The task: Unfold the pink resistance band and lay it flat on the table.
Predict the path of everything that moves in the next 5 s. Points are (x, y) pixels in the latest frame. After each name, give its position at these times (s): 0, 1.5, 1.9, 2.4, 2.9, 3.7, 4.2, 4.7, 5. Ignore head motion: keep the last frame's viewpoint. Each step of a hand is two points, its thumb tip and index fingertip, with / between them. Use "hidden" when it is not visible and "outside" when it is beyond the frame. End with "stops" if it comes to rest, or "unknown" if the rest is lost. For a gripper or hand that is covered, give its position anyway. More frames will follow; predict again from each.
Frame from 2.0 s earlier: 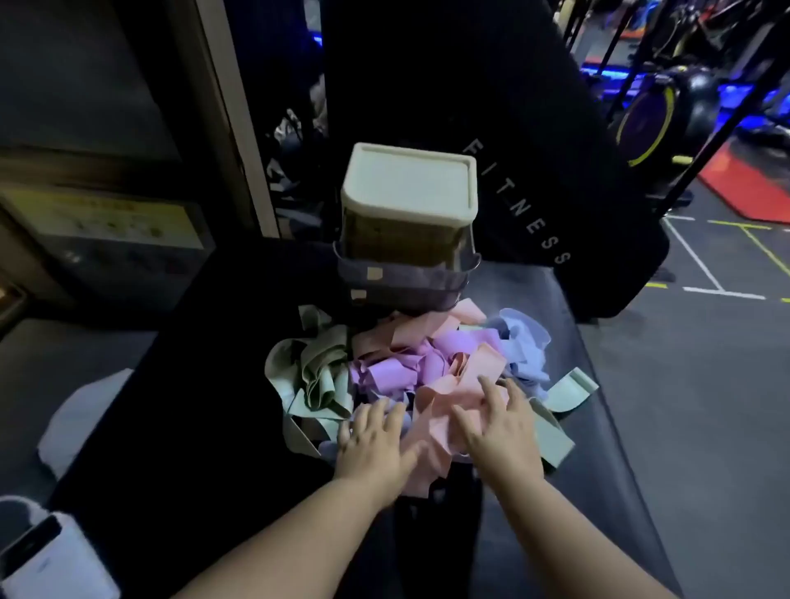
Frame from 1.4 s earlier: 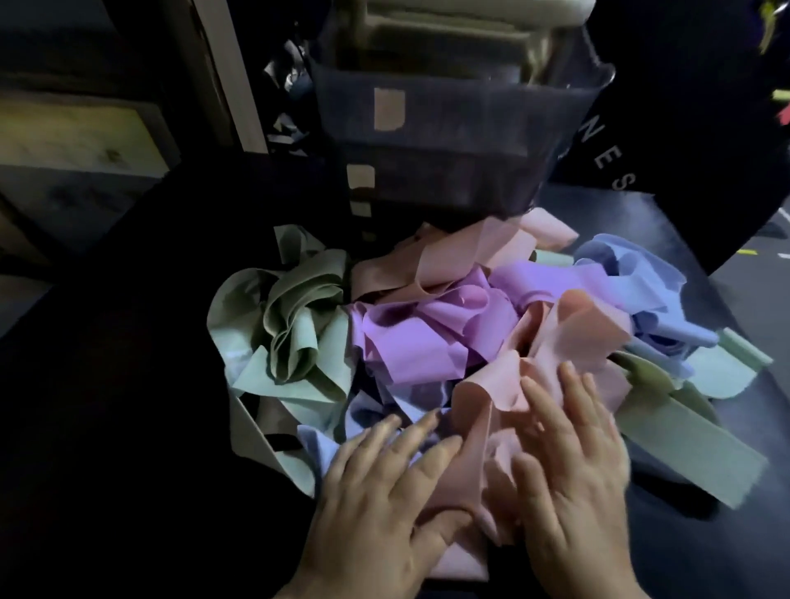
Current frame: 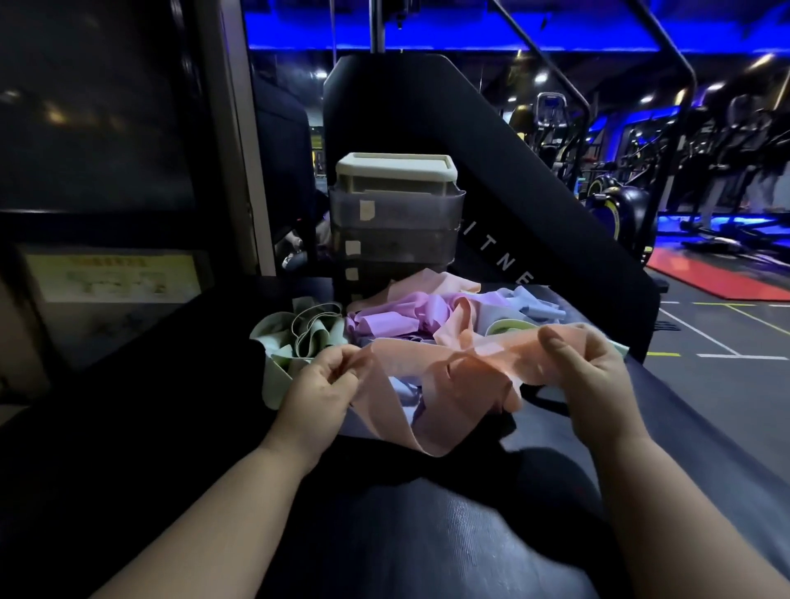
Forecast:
pink resistance band: (432, 383) (382, 383) (414, 385) (454, 370) (445, 372) (415, 423) (373, 460) (388, 480) (387, 499)
left hand: (368, 357)/(376, 361) (375, 365)/(370, 355) (392, 416)/(389, 374) (379, 385)/(365, 388) (377, 386)/(382, 384) (310, 448)/(293, 450) (282, 438)/(279, 430) (296, 477)/(317, 454) (287, 494)/(313, 459)
right hand: (543, 331)/(538, 337) (412, 412)/(420, 388) (469, 367)/(468, 380) (536, 327)/(525, 328) (547, 335)/(536, 335) (537, 397)/(555, 393) (482, 479)/(519, 456) (503, 446)/(504, 465) (513, 463)/(516, 483)

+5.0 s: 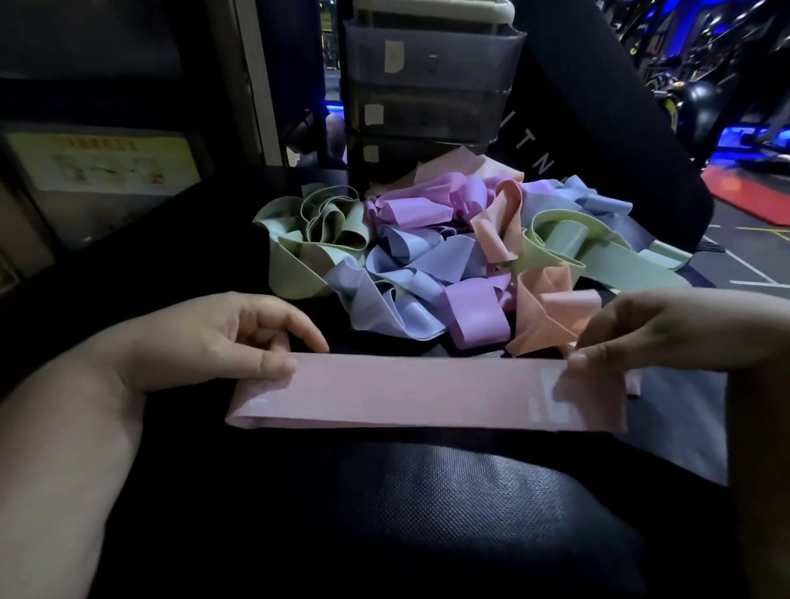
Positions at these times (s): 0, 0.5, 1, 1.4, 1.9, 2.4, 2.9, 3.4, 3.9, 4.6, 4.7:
pink resistance band: (426, 393) (428, 406) (452, 402) (447, 406) (435, 429) (443, 431) (445, 408) stops
pink resistance band: (549, 311) (549, 311) (549, 311) (549, 311) (549, 311) (549, 311) (576, 333) (599, 307) (513, 198) (457, 269) (458, 271)
left hand: (300, 382)/(329, 349) (302, 368)/(308, 366) (289, 404)/(314, 349) (266, 416)/(261, 399) (273, 415)/(269, 402) (292, 423)/(287, 393) (399, 317)/(397, 306) (445, 308)/(452, 288) (513, 261)/(492, 213) (428, 242)/(441, 257) (433, 241)/(449, 264)
right hand: (577, 363)/(563, 388) (590, 408)/(573, 378) (580, 384)/(579, 381) (591, 413)/(590, 410) (581, 424)/(599, 423) (583, 407)/(598, 404) (524, 339)/(534, 279) (561, 260)/(583, 258) (515, 132)/(530, 150) (496, 230)/(512, 216) (492, 244)/(508, 228)

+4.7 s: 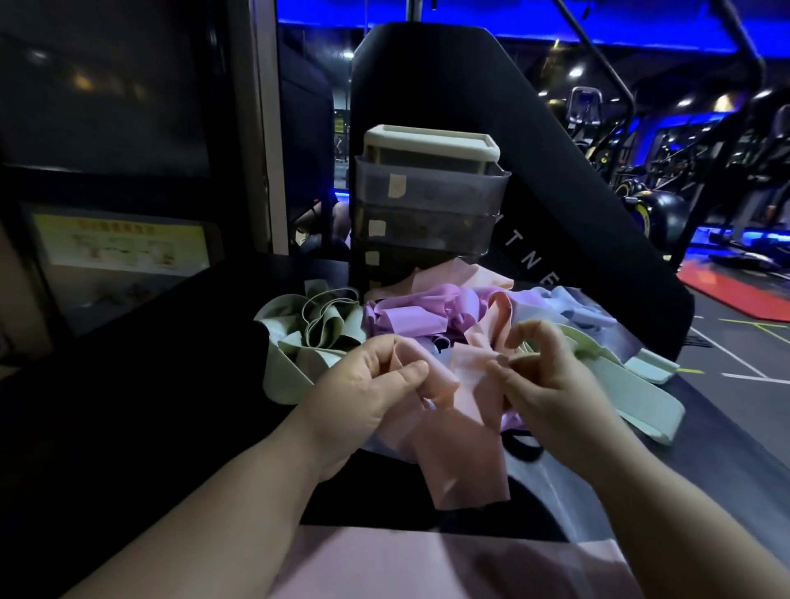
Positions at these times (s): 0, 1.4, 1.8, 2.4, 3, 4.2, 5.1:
pink resistance band: (454, 414) (500, 349) (505, 365) (491, 361) (459, 427) (441, 437) (421, 471)
left hand: (430, 364)/(446, 387) (441, 418)/(415, 323) (402, 414)/(423, 347) (358, 380)/(394, 384) (309, 472)/(309, 454) (301, 416)/(293, 393) (259, 426)/(251, 422)
right hand: (487, 363)/(501, 350) (609, 319)/(600, 307) (625, 314)/(620, 305) (618, 322)/(613, 305) (594, 410)/(580, 376) (608, 438)/(590, 427) (677, 522)/(605, 456)

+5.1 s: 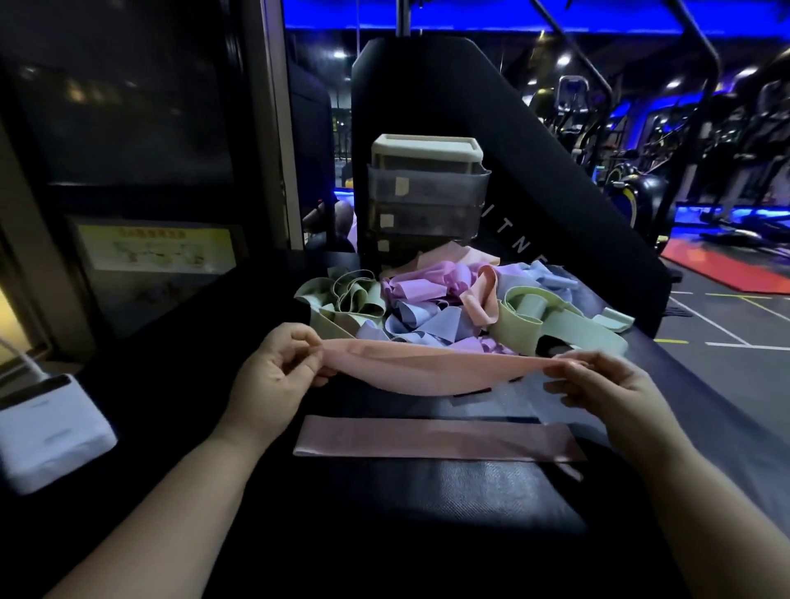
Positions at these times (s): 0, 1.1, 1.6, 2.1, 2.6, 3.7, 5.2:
pink resistance band: (432, 368) (442, 386) (442, 381) (441, 423) (439, 432) (438, 439) (448, 466)
left hand: (323, 352)/(321, 346) (325, 371)/(328, 366) (316, 361)/(316, 354) (321, 395)/(327, 386) (317, 418)/(321, 411) (316, 426)/(314, 418) (311, 441)/(324, 427)
right hand: (576, 370)/(553, 361) (547, 375)/(551, 381) (563, 363)/(557, 369) (575, 398)/(577, 410) (573, 414)/(571, 421) (561, 435)/(566, 429) (578, 461)/(577, 454)

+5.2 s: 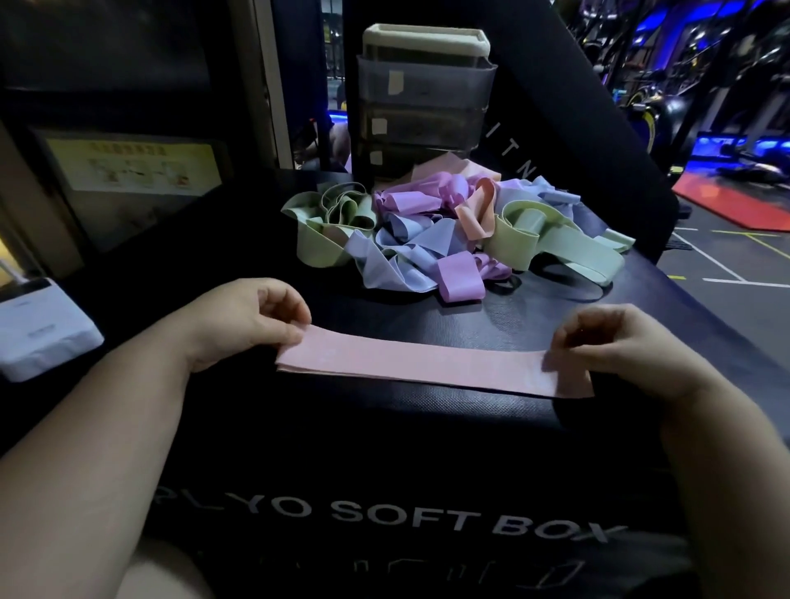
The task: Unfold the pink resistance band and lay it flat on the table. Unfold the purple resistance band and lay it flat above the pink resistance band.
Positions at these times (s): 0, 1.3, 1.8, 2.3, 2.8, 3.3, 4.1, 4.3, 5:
purple resistance band: (463, 277) (463, 277) (457, 268) (454, 229) (445, 229) (441, 233) (428, 253) (423, 259) (420, 273)
left hand: (298, 343)/(311, 329) (362, 291)/(362, 283) (405, 265)/(414, 255) (434, 266)/(445, 214) (432, 268)/(436, 260) (408, 227)/(414, 223) (353, 218)/(365, 205) (354, 223)/(369, 218) (378, 269)/(379, 255)
right hand: (559, 365)/(559, 357) (522, 306)/(517, 299) (455, 289)/(455, 257) (464, 255)/(470, 253) (477, 229)/(470, 245) (500, 225)/(480, 213) (502, 261)/(504, 245) (490, 269)/(498, 259) (466, 286)/(489, 278)

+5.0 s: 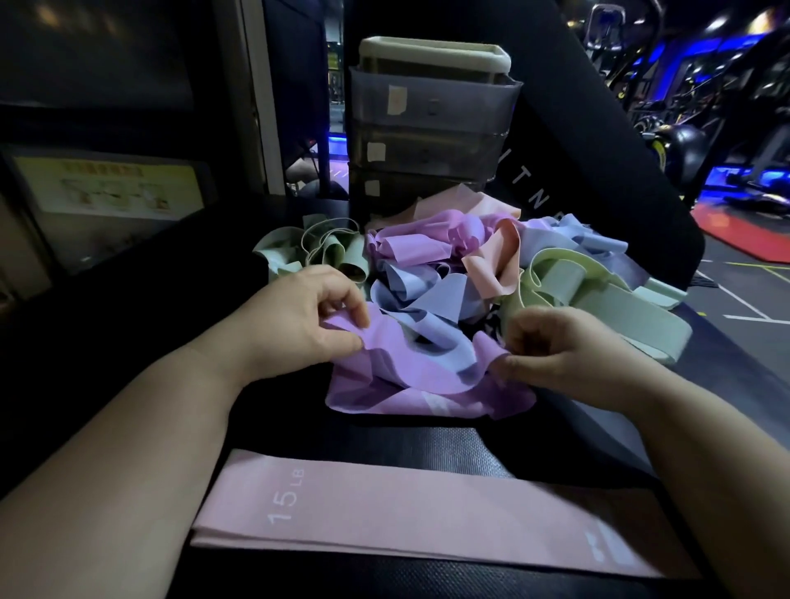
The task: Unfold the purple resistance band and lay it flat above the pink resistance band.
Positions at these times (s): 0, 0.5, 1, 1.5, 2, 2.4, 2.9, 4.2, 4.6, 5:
purple resistance band: (426, 374) (403, 369) (429, 329) (450, 310) (464, 296) (471, 282) (464, 271) (454, 335) (467, 342) (449, 405)
left hand: (367, 346)/(367, 328) (394, 310)/(353, 309) (352, 291)/(358, 250) (349, 315)/(394, 292) (352, 297)/(373, 278) (331, 236)/(320, 224) (328, 278)/(313, 254) (331, 282)/(351, 264) (334, 285)/(334, 285) (299, 383)/(297, 373)
right hand: (488, 372)/(520, 362) (466, 406)/(474, 388) (568, 340)/(536, 324) (593, 303)/(568, 286) (605, 289)/(583, 275) (659, 268)/(645, 253) (627, 272)/(636, 267) (584, 337)/(569, 318) (638, 345)/(590, 307) (629, 399)/(604, 397)

